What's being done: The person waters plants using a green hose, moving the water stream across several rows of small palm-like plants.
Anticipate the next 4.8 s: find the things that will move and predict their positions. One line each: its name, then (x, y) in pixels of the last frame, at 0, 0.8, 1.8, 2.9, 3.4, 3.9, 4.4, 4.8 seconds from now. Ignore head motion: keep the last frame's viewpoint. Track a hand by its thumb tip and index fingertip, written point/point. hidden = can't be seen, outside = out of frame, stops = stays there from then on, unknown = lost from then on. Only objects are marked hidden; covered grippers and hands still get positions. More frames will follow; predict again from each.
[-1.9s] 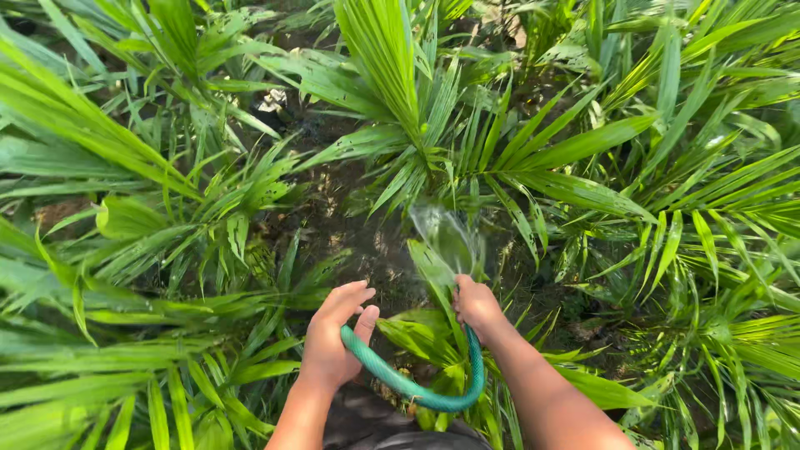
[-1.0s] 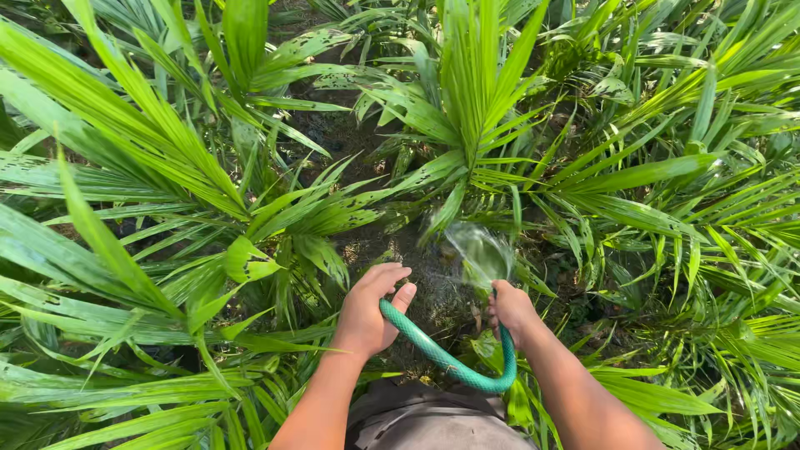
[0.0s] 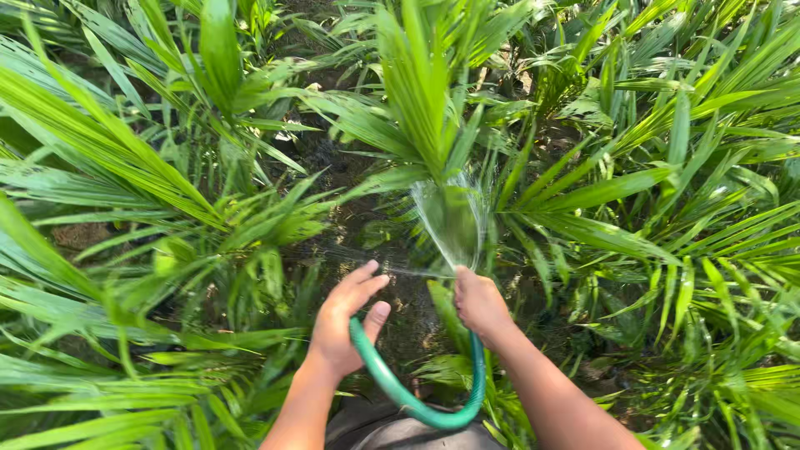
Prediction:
green garden hose: (425, 415) (499, 423) (512, 413) (432, 422) (417, 402) (444, 425) outside outside
left hand: (386, 305)/(384, 279) (459, 318)/(451, 292) (478, 325)/(469, 301) (345, 383)/(333, 369) (332, 370)/(317, 356) (366, 391)/(351, 377) (367, 427)/(332, 398) (359, 427)/(321, 404)
right hand: (461, 269)/(465, 297) (503, 294)/(508, 318) (515, 298)/(520, 319) (375, 308)/(391, 324) (376, 307)/(392, 321) (393, 310)/(410, 328) (363, 312)/(392, 334) (366, 319)/(389, 339)

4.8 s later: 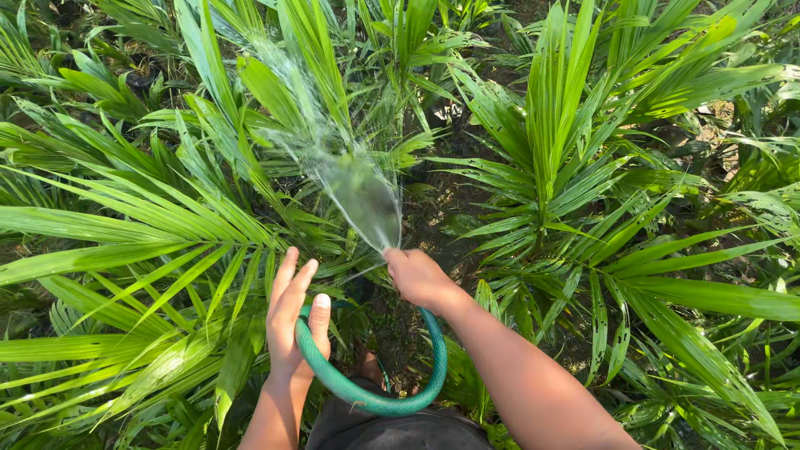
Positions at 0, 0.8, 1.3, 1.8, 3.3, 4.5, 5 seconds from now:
green garden hose: (380, 406) (386, 388) (393, 376) (396, 379) (406, 378) (387, 314) (375, 267)
left hand: (324, 295)/(312, 263) (334, 291)/(328, 268) (351, 294)/(349, 274) (354, 294)/(352, 275) (367, 292)/(341, 251) (343, 236)/(328, 206) (326, 190)/(307, 157)
right hand: (390, 251)/(397, 280) (406, 256)/(408, 282) (417, 267)/(418, 292) (418, 276)/(418, 296) (421, 272)/(426, 293) (403, 247)/(402, 258) (400, 225)/(400, 237)

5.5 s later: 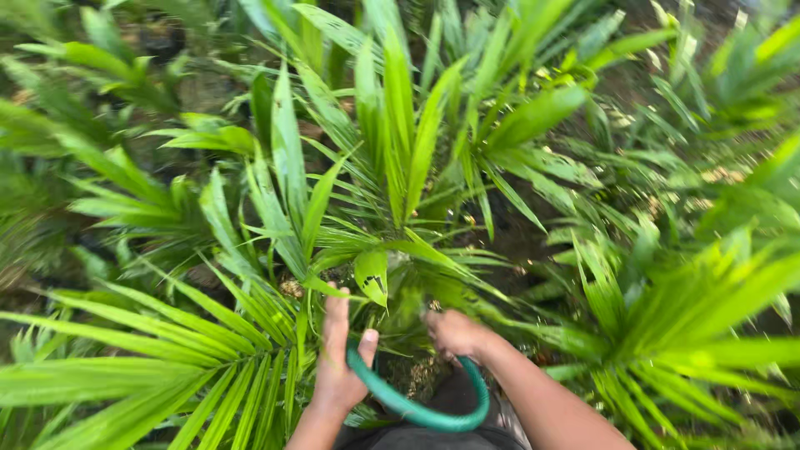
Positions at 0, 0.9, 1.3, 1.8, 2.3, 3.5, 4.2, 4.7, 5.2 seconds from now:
green garden hose: (422, 416) (508, 368) (492, 363) (440, 355) (452, 317) (472, 306) (484, 308) (483, 285) (494, 264)
left hand: (373, 330)/(342, 290) (436, 351)/(413, 325) (424, 353)/(401, 331) (370, 339)/(356, 314) (388, 313)/(364, 300) (416, 316)/(402, 300) (438, 309)/(417, 292) (449, 285)/(410, 271) (450, 258)/(413, 244)
right hand: (429, 330)/(432, 338) (421, 227)/(442, 246) (416, 228)/(435, 245) (382, 212)/(399, 231) (382, 195)/(397, 210) (395, 198)/(410, 213) (389, 237)/(407, 245) (387, 223)/(404, 234) (399, 215)/(420, 221)

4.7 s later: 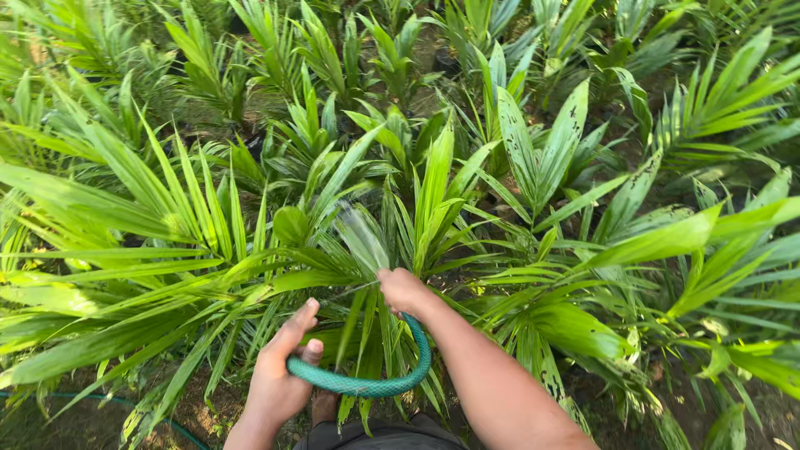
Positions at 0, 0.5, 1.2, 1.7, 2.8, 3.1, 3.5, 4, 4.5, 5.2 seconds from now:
green garden hose: (369, 389) (386, 383) (382, 396) (373, 304) (253, 234) (257, 229) (265, 209) (277, 202) (281, 198) (283, 197)
left hand: (318, 342)/(313, 303) (330, 323)/(319, 283) (316, 315)/(298, 267) (287, 246)/(278, 207) (185, 179)/(187, 142) (187, 174)/(180, 135) (192, 157)/(171, 103) (202, 154)/(185, 102) (207, 151)/(193, 100) (214, 150)/(198, 100)
right hand: (381, 272)/(384, 293) (390, 275)/(396, 295) (391, 241)/(392, 266) (419, 170)/(418, 193) (320, 136)/(315, 160) (322, 136)/(315, 155) (329, 119)/(326, 142) (345, 121)/(340, 140) (348, 121)/(344, 139) (352, 120)/(344, 140)

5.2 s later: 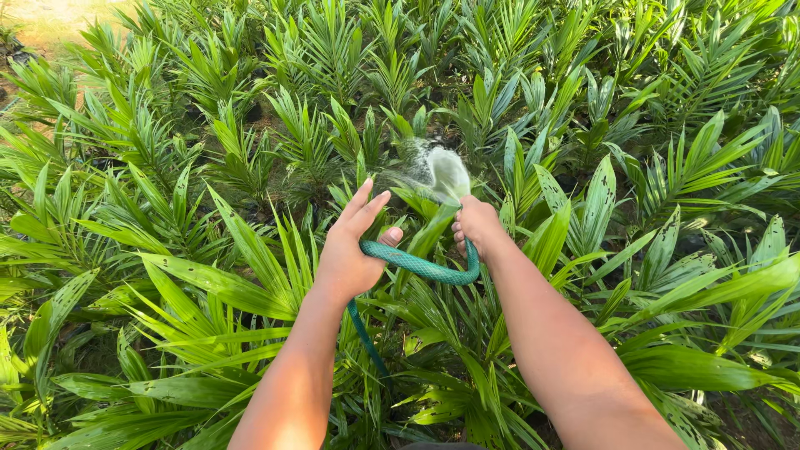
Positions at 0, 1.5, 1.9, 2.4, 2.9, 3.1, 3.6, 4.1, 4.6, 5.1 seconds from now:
green garden hose: (428, 269) (430, 276) (431, 280) (439, 285) (444, 292) (445, 294) (450, 302) (455, 320) (452, 325) (506, 338)
left hand: (401, 233)/(388, 193) (407, 236)/(393, 198) (408, 240)/(392, 202) (418, 244)/(400, 207) (426, 251)/(405, 217) (428, 252)/(407, 216) (436, 264)/(411, 227) (434, 278)/(415, 239) (424, 290)/(407, 251) (494, 305)/(470, 272)
right hand: (463, 199)/(460, 216) (438, 202)/(442, 219) (438, 195)/(443, 210) (444, 195)/(447, 211) (449, 219)/(450, 236) (451, 218)/(452, 234) (451, 229)/(458, 248) (505, 238)/(499, 253) (502, 232)/(497, 251) (542, 238)/(536, 259)

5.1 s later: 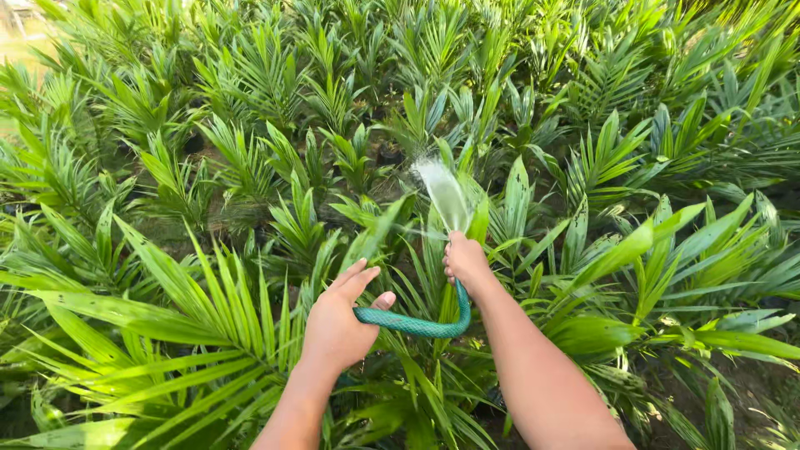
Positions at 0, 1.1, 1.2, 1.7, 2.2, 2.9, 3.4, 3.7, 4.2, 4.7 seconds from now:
green garden hose: (420, 328) (510, 321) (512, 321) (495, 318) (423, 294) (365, 246) (366, 255) (356, 256) stops
left hand: (394, 296)/(374, 269) (498, 309)/(474, 277) (495, 311)/(473, 278) (471, 293)/(456, 270) (392, 258)/(383, 230) (310, 200)/(309, 167) (316, 211)/(322, 185) (310, 211)/(318, 184) stops
right hand: (452, 233)/(449, 253) (508, 224)/(512, 243) (513, 221)/(517, 241) (513, 223)/(514, 241) (461, 206)/(458, 224) (408, 191)/(416, 202) (411, 217)/(413, 222) (397, 216)/(400, 220) (397, 218)/(399, 222) (402, 224)/(404, 227)

